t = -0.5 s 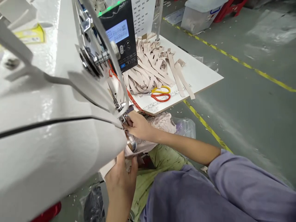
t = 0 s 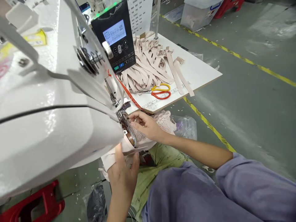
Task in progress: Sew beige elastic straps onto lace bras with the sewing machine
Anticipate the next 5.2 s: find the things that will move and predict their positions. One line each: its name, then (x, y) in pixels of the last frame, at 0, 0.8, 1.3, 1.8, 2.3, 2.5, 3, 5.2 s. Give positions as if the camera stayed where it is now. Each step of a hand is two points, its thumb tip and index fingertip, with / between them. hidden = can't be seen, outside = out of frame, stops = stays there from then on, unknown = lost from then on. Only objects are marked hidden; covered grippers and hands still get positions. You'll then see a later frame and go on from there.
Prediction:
scissors with red and yellow handles: (158, 92) (158, 92) (158, 92) (158, 92) (160, 101) (179, 147) (164, 161) (161, 98)
beige lace bra: (136, 139) (146, 156) (142, 162) (143, 159) (136, 163) (135, 164) (135, 164) hidden
left hand: (134, 153)/(116, 140) (149, 165)/(150, 176) (139, 164)/(145, 172) (139, 159)/(140, 168) (128, 164)/(134, 165) (126, 166)/(132, 164) (131, 167)/(135, 172) unknown
right hand: (132, 124)/(129, 119) (153, 166)/(156, 169) (144, 164)/(140, 157) (146, 154)/(143, 153) (163, 107)/(163, 104) (176, 151)/(168, 141) (163, 171)/(154, 163) unknown

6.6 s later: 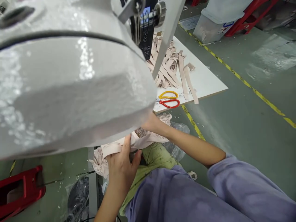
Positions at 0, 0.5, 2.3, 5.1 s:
beige lace bra: (136, 139) (137, 140) (119, 141) (165, 148)
left hand: (136, 150)/(127, 132) (136, 149)/(128, 131) (148, 157)/(132, 138) (118, 161)/(116, 161)
right hand: (127, 116)/(126, 117) (127, 115)/(126, 117) (142, 130)/(141, 124) (295, 165)/(266, 161)

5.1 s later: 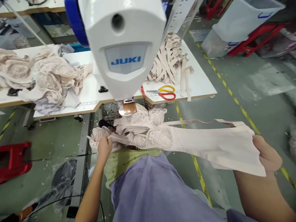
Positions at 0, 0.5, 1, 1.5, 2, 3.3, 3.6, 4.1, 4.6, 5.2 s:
beige lace bra: (155, 137) (152, 112) (141, 125) (142, 121) (142, 121) hidden hidden hidden hidden hidden
beige lace bra: (96, 139) (96, 139) (102, 139) (131, 162) (179, 122) (146, 115) (144, 114) (142, 115) (143, 112) (147, 109)
beige elastic strap: hidden hidden hidden hidden (194, 69) (141, 97) (136, 105) hidden hidden hidden
left hand: (112, 138)/(110, 138) (74, 123)/(72, 116) (94, 142)/(91, 142) (122, 146)/(123, 152) (148, 118)/(144, 127) (130, 115)/(130, 107) (129, 113)/(129, 106) (132, 110)/(136, 107) (131, 105)/(134, 104) (131, 105)/(134, 104)
right hand: (243, 132)/(227, 134) (245, 98)/(229, 97) (155, 127)/(153, 125) (132, 165)/(143, 163) (187, 82)/(187, 83) (140, 94)/(141, 96) (133, 89)/(134, 89) (132, 90)/(128, 89) (130, 88)/(132, 90) (132, 89)/(134, 89)

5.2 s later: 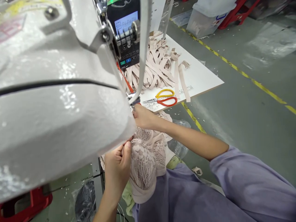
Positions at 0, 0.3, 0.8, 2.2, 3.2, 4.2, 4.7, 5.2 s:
beige lace bra: (148, 158) (148, 156) (147, 157) (148, 151) (148, 152) (151, 154) (192, 168) (156, 150)
beige elastic strap: hidden hidden hidden hidden (123, 130) (126, 129) (153, 118) (179, 134)
left hand: (129, 143)/(131, 137) (126, 147)/(129, 140) (124, 148)/(127, 142) (139, 149)/(133, 135) (116, 142)/(118, 141) (123, 138)/(116, 138) (169, 164)/(171, 164) (122, 162)/(118, 162)
right hand: (125, 120)/(127, 120) (124, 120)/(127, 120) (123, 120)/(123, 119) (126, 118)/(126, 117) (123, 116)/(121, 115) (128, 114)/(127, 113) (155, 123)/(156, 122) (228, 90)/(237, 95)

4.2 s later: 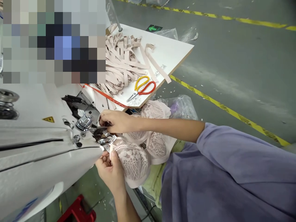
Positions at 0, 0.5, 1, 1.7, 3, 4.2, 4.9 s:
beige lace bra: (141, 155) (176, 157) (149, 148) (138, 163) (143, 177) (139, 174) (138, 177)
beige elastic strap: (111, 142) (120, 128) (162, 125) (140, 165) (137, 176) (129, 166) (131, 166)
left hand: (111, 152)/(107, 153) (158, 159)/(167, 155) (126, 169)/(125, 170) (142, 171)/(140, 162) (134, 179)/(136, 177) (127, 171)/(131, 168) (131, 173)/(133, 172)
right hand: (106, 129)/(104, 129) (123, 132)/(125, 130) (187, 64)/(196, 66) (145, 167)/(143, 161) (143, 182)/(144, 182) (131, 164)/(133, 165) (135, 170)/(139, 174)

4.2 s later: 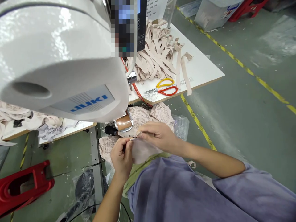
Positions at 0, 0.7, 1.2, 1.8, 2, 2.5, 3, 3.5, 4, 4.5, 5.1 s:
beige lace bra: (141, 148) (141, 148) (139, 149) (136, 137) (135, 137) (133, 135) (138, 131) (143, 131) (143, 131) (135, 130) (125, 173)
beige elastic strap: (134, 138) (138, 138) (135, 138) (124, 126) (123, 123) (126, 123) hidden hidden hidden hidden (95, 151)
left hand: (130, 141)/(133, 141) (134, 144)/(136, 144) (132, 140)/(131, 146) (114, 136)/(123, 129) (115, 135)/(122, 126) (113, 132)/(121, 126) (119, 130)/(121, 120) (119, 130)/(119, 121) (119, 131)/(120, 121) (114, 132)/(113, 129) (101, 160)/(105, 162)
right hand: (139, 136)/(138, 139) (142, 141)/(143, 147) (138, 139)/(136, 141) (128, 122)/(135, 122) (125, 122)/(130, 124) (130, 127)/(127, 117) (130, 115)/(120, 111) (128, 114)/(118, 109) (129, 113)/(120, 108) (132, 116)/(128, 110) (109, 170)/(108, 165)

